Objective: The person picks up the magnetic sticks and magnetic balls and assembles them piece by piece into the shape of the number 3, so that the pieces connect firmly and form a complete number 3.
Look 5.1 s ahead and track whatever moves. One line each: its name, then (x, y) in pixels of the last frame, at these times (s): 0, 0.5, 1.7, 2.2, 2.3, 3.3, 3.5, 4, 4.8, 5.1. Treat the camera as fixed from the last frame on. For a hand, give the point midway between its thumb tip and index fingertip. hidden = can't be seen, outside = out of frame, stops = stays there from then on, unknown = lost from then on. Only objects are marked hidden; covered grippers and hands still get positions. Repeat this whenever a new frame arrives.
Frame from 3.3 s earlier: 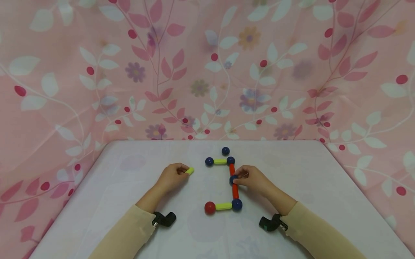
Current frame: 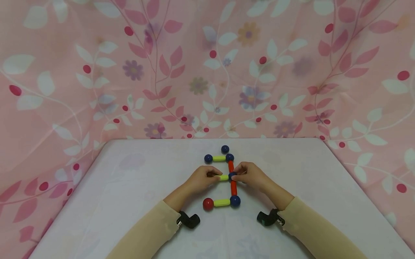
blue magnetic ball: (225, 149) (225, 149) (225, 149) (225, 149) (225, 149) (225, 149) (224, 149) (219, 146) (210, 154) (209, 160)
left hand: (220, 178) (220, 178) (222, 156) (221, 144) (221, 144) (225, 148) (224, 148) (219, 145) (211, 154) (210, 162)

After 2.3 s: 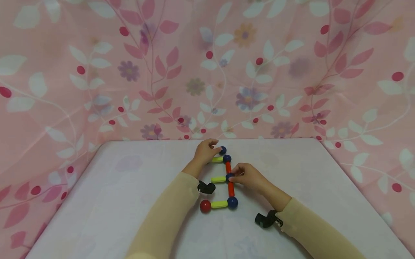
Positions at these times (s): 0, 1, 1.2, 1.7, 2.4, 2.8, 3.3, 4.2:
blue magnetic ball: (222, 150) (222, 150) (222, 150) (217, 147) (208, 155) (206, 162) (203, 175) (204, 180)
left hand: (219, 145) (222, 149) (221, 149) (217, 146) (208, 155) (207, 163) (203, 176) (205, 182)

